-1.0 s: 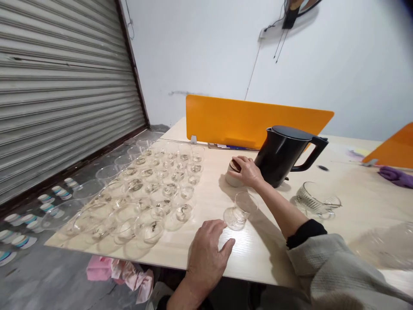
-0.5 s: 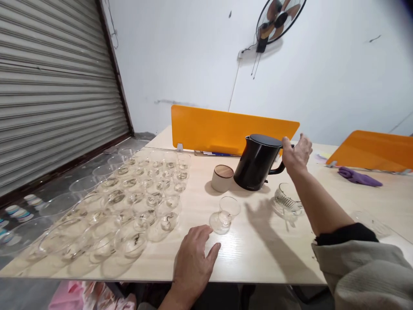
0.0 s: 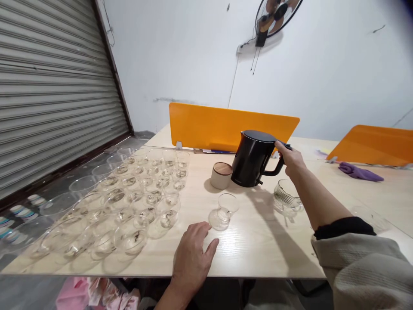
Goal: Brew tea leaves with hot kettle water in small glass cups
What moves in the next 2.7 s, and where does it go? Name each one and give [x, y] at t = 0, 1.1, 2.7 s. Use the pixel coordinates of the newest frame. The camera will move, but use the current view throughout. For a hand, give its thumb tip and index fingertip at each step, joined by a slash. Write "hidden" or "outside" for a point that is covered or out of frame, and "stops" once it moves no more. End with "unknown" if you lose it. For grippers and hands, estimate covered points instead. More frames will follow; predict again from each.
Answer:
black electric kettle: hidden [297, 149] [300, 244]
left hand: [213, 237]/[213, 227] [214, 238]/[213, 226] [280, 260]/[269, 225]

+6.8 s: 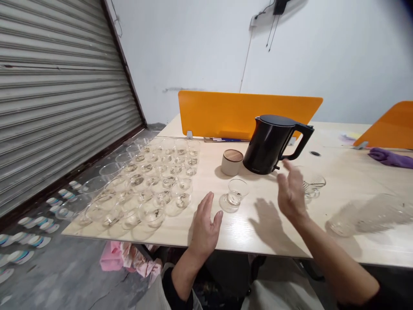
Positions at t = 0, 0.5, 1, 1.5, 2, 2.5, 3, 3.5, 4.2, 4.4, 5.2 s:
left hand: [219, 211]/[214, 194] [228, 207]/[218, 191] stops
right hand: [280, 173]/[282, 160] [245, 207]/[247, 192] [242, 209]/[245, 193] [244, 208]/[249, 192] stops

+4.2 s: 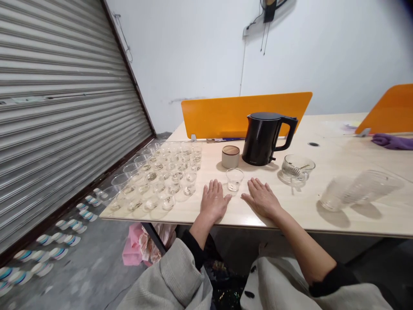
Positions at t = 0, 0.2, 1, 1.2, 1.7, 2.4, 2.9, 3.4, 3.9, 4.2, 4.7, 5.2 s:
small metal spoon: [302, 167] [302, 167] [302, 167] [302, 167] [302, 167] [302, 167] [302, 167] [302, 167] [302, 167] [302, 167] [300, 168] [311, 157]

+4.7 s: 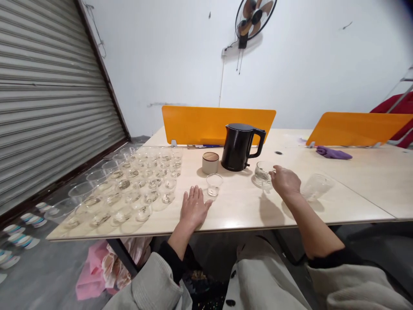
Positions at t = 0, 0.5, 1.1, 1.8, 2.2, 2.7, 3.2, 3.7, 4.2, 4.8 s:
small metal spoon: [268, 172] [276, 163] [223, 176] [217, 182] [218, 182] [226, 174] [273, 161] [267, 171] stops
left hand: [209, 200]/[201, 189] [210, 200]/[201, 189] [214, 199]/[203, 177] [218, 194]/[212, 177] [217, 194]/[211, 178] [217, 195]/[208, 177] [212, 196]/[209, 183] [214, 196]/[207, 180] [212, 196]/[208, 181] [213, 197]/[212, 183]
right hand: [272, 171]/[273, 170] [289, 161]/[284, 162] [235, 169]/[233, 173] [226, 174]/[224, 180] [224, 173]/[223, 179] [239, 166]/[235, 169] [266, 164]/[267, 161] [272, 167]/[270, 168] [251, 178]/[251, 176] [224, 191]/[219, 190]

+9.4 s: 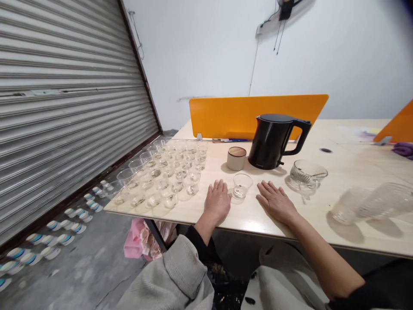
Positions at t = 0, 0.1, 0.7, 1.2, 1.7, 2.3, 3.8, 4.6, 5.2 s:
small clear cup: [241, 186] [241, 186] [241, 186] [241, 186] [241, 186] [239, 184] [187, 201] stops
small clear cup: hidden hidden hidden hidden hidden hidden hidden [387, 200] [391, 183]
right hand: [258, 195]/[258, 185] [259, 195]/[258, 185] [259, 195]/[258, 185] [259, 195]/[258, 185] [259, 195]/[258, 185] [235, 186]/[241, 175] [233, 210]/[232, 199] [372, 207]/[361, 207] [409, 190]/[395, 189]

